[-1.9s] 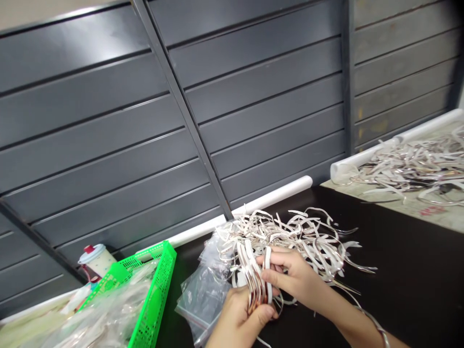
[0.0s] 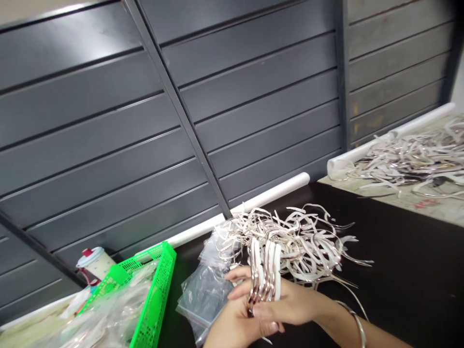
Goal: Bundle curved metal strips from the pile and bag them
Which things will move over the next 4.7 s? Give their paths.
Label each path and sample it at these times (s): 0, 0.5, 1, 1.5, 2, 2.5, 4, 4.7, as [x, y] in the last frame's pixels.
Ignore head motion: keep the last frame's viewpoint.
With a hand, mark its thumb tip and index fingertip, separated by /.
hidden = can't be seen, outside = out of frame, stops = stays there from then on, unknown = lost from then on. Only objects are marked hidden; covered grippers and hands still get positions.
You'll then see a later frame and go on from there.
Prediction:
bundle of curved metal strips: [265, 274] [307, 239] [309, 240] [299, 252] [282, 268] [280, 252] [281, 262] [310, 249]
clear plastic zip bag: [204, 298] [204, 298] [210, 303] [217, 307] [230, 268] [236, 259] [238, 259] [263, 277]
left hand: [283, 328]/[282, 315] [224, 274]/[218, 273] [213, 290]/[212, 292] [212, 276]/[207, 292] [213, 248]/[212, 263] [231, 257]/[235, 270] [230, 273]/[234, 257] [240, 266]/[241, 260]
right hand: [258, 318]/[234, 300] [299, 223]/[284, 227] [292, 231]/[285, 233] [282, 229]/[277, 227] [252, 306]/[245, 283] [254, 272]/[252, 276] [261, 278]/[251, 272] [292, 241]/[293, 244]

